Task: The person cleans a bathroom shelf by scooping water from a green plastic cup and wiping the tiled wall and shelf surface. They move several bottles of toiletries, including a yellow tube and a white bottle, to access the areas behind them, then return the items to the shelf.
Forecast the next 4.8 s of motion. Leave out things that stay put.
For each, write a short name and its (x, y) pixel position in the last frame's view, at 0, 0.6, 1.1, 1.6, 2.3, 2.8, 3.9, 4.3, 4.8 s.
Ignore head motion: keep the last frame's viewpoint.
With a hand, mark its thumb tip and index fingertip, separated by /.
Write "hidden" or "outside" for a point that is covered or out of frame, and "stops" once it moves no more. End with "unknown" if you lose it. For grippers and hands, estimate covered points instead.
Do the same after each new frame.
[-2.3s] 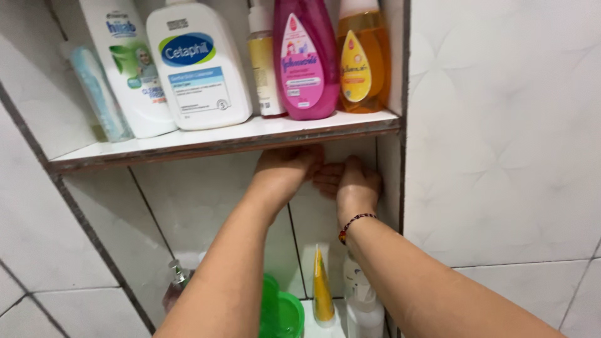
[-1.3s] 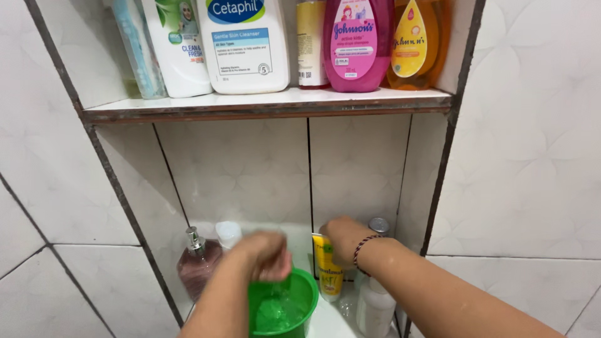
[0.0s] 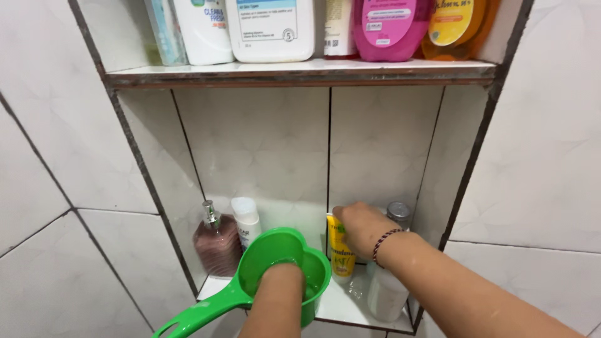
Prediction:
yellow face wash tube: (340, 249) (339, 249) (331, 256) (334, 261) (355, 261) (359, 263) (350, 274) (351, 270) (382, 249)
left hand: (290, 295)/(288, 297) (291, 297)/(289, 302) (292, 282)/(291, 291) (325, 194)/(332, 201) (287, 308)/(276, 296) (297, 284)/(287, 271) (336, 234)/(348, 219) (339, 246)/(336, 221) (362, 214)/(360, 187)
right hand: (348, 239)/(342, 224) (344, 237)/(337, 224) (341, 247)/(332, 226) (345, 247)/(334, 231) (354, 245)/(348, 230) (362, 240)/(349, 229) (379, 280)/(386, 257) (398, 268)/(384, 259) (368, 267)/(375, 205)

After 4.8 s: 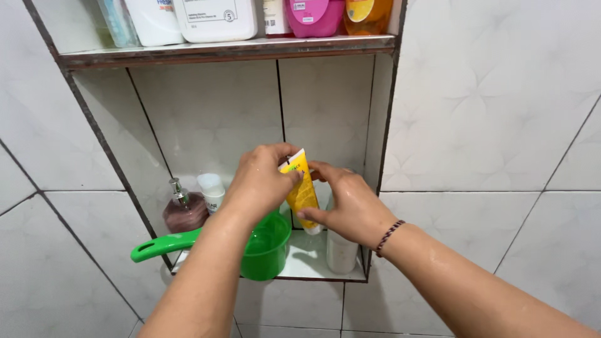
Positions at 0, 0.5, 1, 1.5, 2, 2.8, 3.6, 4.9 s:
green plastic water scoop: (261, 246) (261, 246) (261, 246) (241, 250) (268, 265) (258, 246) (253, 244) (259, 241)
yellow face wash tube: (301, 191) (276, 207) (202, 267) (75, 273) (191, 214) (205, 237) (195, 240) (198, 232)
left hand: (297, 173)/(296, 151) (263, 187)/(253, 165) (203, 282)/(202, 264) (90, 288)/(80, 273) (193, 227)/(188, 215) (209, 253)/(195, 243) (202, 262)/(177, 222) (185, 238)/(187, 254)
right hand: (303, 215)/(308, 165) (268, 212)/(277, 194) (266, 256)/(273, 233) (267, 285)/(268, 273) (301, 305)/(305, 292) (307, 274)/(290, 253) (282, 277)/(277, 263) (281, 283)/(276, 264)

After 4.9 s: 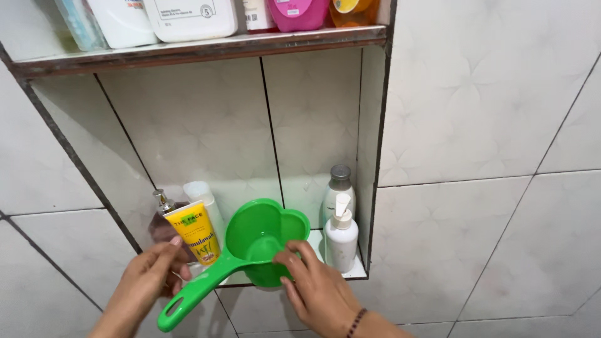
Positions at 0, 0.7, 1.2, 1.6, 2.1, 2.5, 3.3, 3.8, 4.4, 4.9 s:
green plastic water scoop: (263, 240) (248, 238) (262, 197) (242, 187) (217, 217) (239, 231) (254, 231) (275, 234) stops
yellow face wash tube: (195, 234) (190, 221) stops
white pump bottle: (341, 240) (341, 240) (341, 240) (341, 240) (341, 240) (341, 240) (329, 225) (315, 228) stops
left hand: (181, 241)/(184, 257) (227, 218)/(209, 210) (238, 157)/(221, 159) (229, 145)/(206, 141) (217, 168)/(189, 167) (224, 245)/(213, 225) (238, 250)/(220, 239) (274, 245)/(275, 250) (317, 170)/(315, 179) (261, 248)/(258, 244)
right hand: (287, 282)/(281, 263) (298, 234)/(297, 229) (315, 170)/(294, 174) (299, 189)/(285, 184) (284, 209)/(282, 213) (267, 296)/(274, 275) (317, 226)/(343, 191) (311, 228)/(311, 200) (302, 219)/(308, 190) (303, 219)/(301, 202)

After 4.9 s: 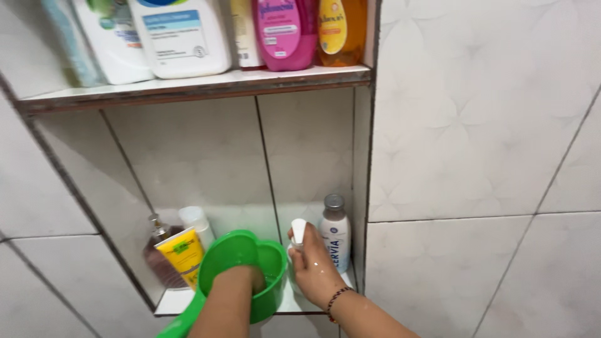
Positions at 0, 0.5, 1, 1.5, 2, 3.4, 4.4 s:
white pump bottle: (299, 261) (296, 262) (288, 267) (299, 226) (277, 268) (293, 264) (289, 264)
left hand: (253, 275)/(251, 271) (281, 207)/(277, 216) (260, 209)/(257, 219) (306, 247)/(305, 238) (288, 256)/(306, 244) (267, 266)/(268, 274) (247, 265)/(242, 271)

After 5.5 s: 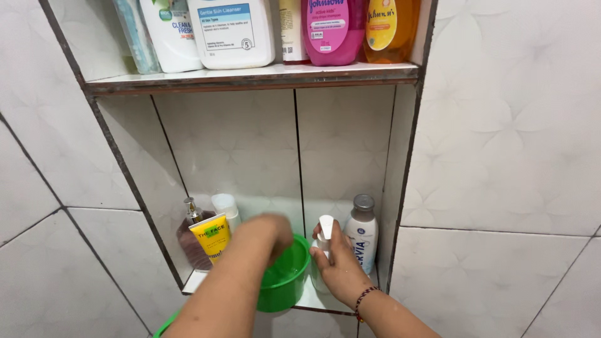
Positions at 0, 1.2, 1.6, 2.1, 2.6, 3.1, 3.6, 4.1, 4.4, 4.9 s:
left hand: (272, 238)/(264, 247) (341, 199)/(339, 207) (280, 250)/(281, 244) (292, 266)/(291, 268) (319, 195)/(322, 207) (277, 242)/(276, 246) (289, 265)/(288, 271) (342, 186)/(345, 198) (343, 193)/(344, 203) (283, 271)/(279, 268)

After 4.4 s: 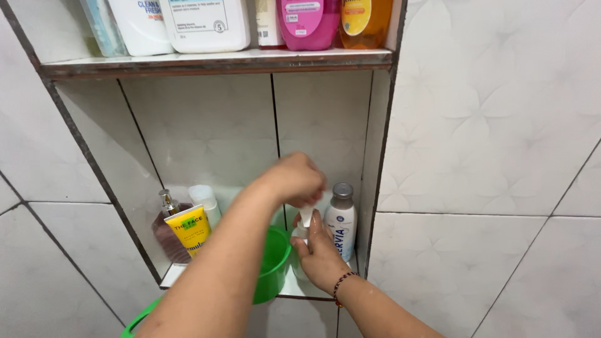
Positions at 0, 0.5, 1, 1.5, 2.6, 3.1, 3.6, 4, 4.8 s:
green plastic water scoop: (272, 263) (272, 263) (272, 263) (272, 263) (218, 293) outside (185, 331) (202, 308) (280, 250)
white pump bottle: (300, 248) (305, 245) (306, 244) (303, 247) (298, 251) (259, 245) (229, 236) (225, 233) (232, 234)
left hand: (321, 181)/(322, 191) (263, 261)/(259, 259) (273, 220)/(270, 233) (315, 197)/(317, 202) (242, 322)/(252, 313) outside outside outside (307, 287)/(305, 283)
right hand: (295, 241)/(299, 220) (297, 242)/(299, 222) (298, 241)/(301, 220) (297, 242)/(301, 216) (286, 239)/(298, 217) (250, 240)/(265, 214) (226, 234)/(236, 201) (233, 236)/(245, 187) (322, 216)/(342, 193)

